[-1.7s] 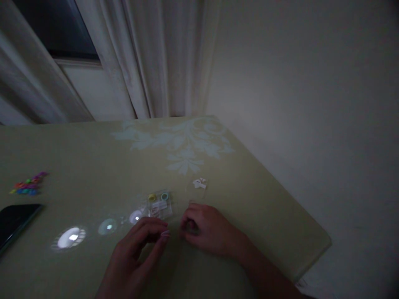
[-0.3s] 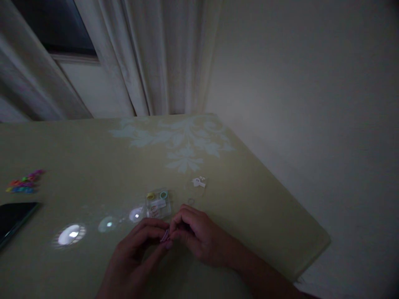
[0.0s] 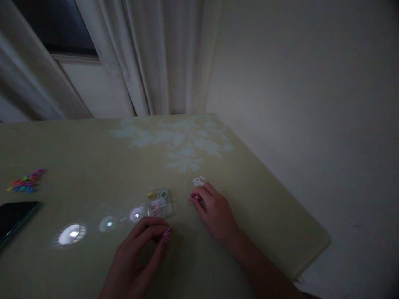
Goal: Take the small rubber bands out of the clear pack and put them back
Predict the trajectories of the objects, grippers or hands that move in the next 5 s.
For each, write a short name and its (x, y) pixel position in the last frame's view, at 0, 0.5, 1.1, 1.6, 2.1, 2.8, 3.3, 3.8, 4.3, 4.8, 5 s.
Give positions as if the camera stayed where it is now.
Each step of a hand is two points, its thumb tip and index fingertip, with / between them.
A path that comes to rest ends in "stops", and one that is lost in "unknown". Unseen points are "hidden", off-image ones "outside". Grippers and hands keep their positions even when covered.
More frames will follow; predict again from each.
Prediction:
bunch of small pink rubber bands: (167, 233) (166, 234) (164, 231) (166, 230) (159, 228) (167, 235) (167, 240) (167, 230) (166, 227) (169, 203) (170, 204)
single small pale rubber band: (191, 201) (191, 202) (189, 205) (187, 208) hidden hidden hidden hidden hidden hidden hidden
left hand: (167, 237)/(170, 233) (164, 237)/(168, 232) (160, 235)/(170, 221) (160, 235)/(170, 222) (157, 232)/(165, 220) (162, 240)/(173, 230) (168, 242)/(173, 233) (166, 238)/(170, 227) (164, 233)/(165, 225) (152, 213)/(146, 197) (159, 216)/(154, 195)
right hand: (192, 198)/(191, 200) (192, 201)/(191, 201) (194, 205)/(195, 207) (185, 211)/(187, 208) (168, 247)/(175, 237) (171, 232)/(173, 235) (170, 237)/(172, 239) (168, 235)/(168, 228) (169, 229)/(169, 225) (166, 207)/(168, 205) (166, 208)/(168, 206)

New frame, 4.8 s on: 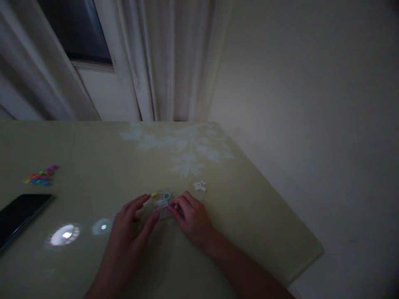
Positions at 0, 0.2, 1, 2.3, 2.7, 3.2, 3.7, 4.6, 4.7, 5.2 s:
bunch of small pink rubber bands: (170, 204) (171, 206) (175, 202) (189, 194) (188, 195) (187, 196) (178, 205) (177, 210) (175, 212) (176, 208)
left hand: (155, 212)/(150, 197) (160, 217)/(157, 196) (163, 215)/(164, 200) (175, 223)/(184, 222) (175, 221)/(179, 222) (172, 223)/(177, 224) (170, 216)/(174, 218) (173, 217)/(176, 213) (171, 216)/(174, 212) (167, 219)/(168, 193)
right hand: (168, 208)/(169, 207) (167, 209)/(169, 208) (173, 202)/(174, 200) (189, 192)/(190, 194) (189, 193)/(189, 194) (187, 195)/(189, 197) (179, 207)/(181, 206) (175, 212)/(179, 213) (172, 217)/(176, 213) (173, 209)/(173, 210)

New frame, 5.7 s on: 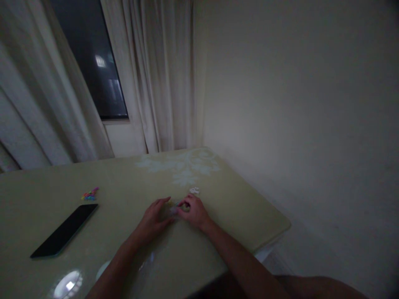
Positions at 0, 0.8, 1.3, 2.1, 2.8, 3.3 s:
clear plastic box of rubber bands: (173, 209) (175, 211) (176, 209) (205, 185) stops
clear lid with white label: (194, 192) (182, 200) (177, 204) (205, 182) (209, 181) (208, 181)
left hand: (171, 217)/(171, 198) (170, 219)/(170, 198) (172, 220)/(176, 203) (171, 216)/(177, 205) (172, 215)/(178, 208) (172, 215)/(178, 208)
right hand: (178, 208)/(178, 206) (183, 208)/(184, 197) (180, 218)/(176, 205) (208, 189)/(205, 183) (202, 195)/(200, 185) (242, 187)/(244, 181)

